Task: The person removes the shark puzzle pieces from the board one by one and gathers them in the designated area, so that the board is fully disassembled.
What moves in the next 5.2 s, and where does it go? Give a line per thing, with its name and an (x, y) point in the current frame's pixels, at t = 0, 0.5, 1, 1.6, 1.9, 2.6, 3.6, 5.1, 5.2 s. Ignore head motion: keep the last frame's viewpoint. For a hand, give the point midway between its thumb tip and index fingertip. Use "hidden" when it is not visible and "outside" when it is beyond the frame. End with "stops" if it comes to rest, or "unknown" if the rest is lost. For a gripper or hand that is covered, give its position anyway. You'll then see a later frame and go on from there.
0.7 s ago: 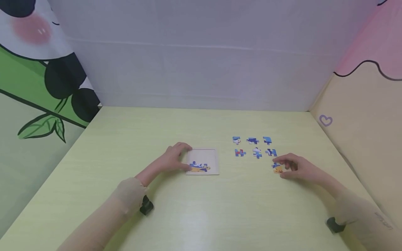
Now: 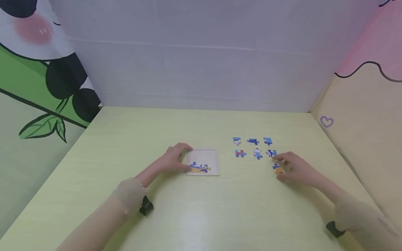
blue, white and orange edge puzzle piece: (204, 168) (204, 168) (204, 168) (204, 167) (203, 167) (206, 167) (239, 168) (262, 169) (262, 168)
right hand: (268, 167) (235, 160) (203, 162) (198, 167) (197, 167) (201, 162) (235, 165) (259, 166) (259, 167)

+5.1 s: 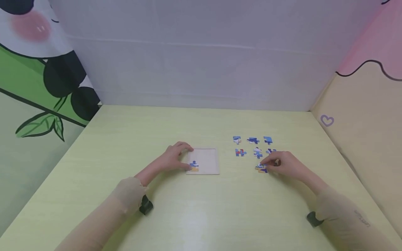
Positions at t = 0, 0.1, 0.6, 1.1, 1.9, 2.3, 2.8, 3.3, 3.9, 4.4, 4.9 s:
right hand: (258, 166) (258, 166) (257, 168) (257, 169) (221, 158) (202, 160) (192, 164) (191, 165) (190, 164) (189, 164) (195, 161)

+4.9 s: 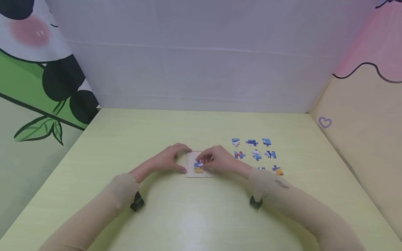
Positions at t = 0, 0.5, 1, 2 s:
light blue and sandy corner puzzle piece: (199, 167) (216, 166) (231, 170) (242, 169)
right hand: (195, 164) (211, 162) (226, 167) (236, 167)

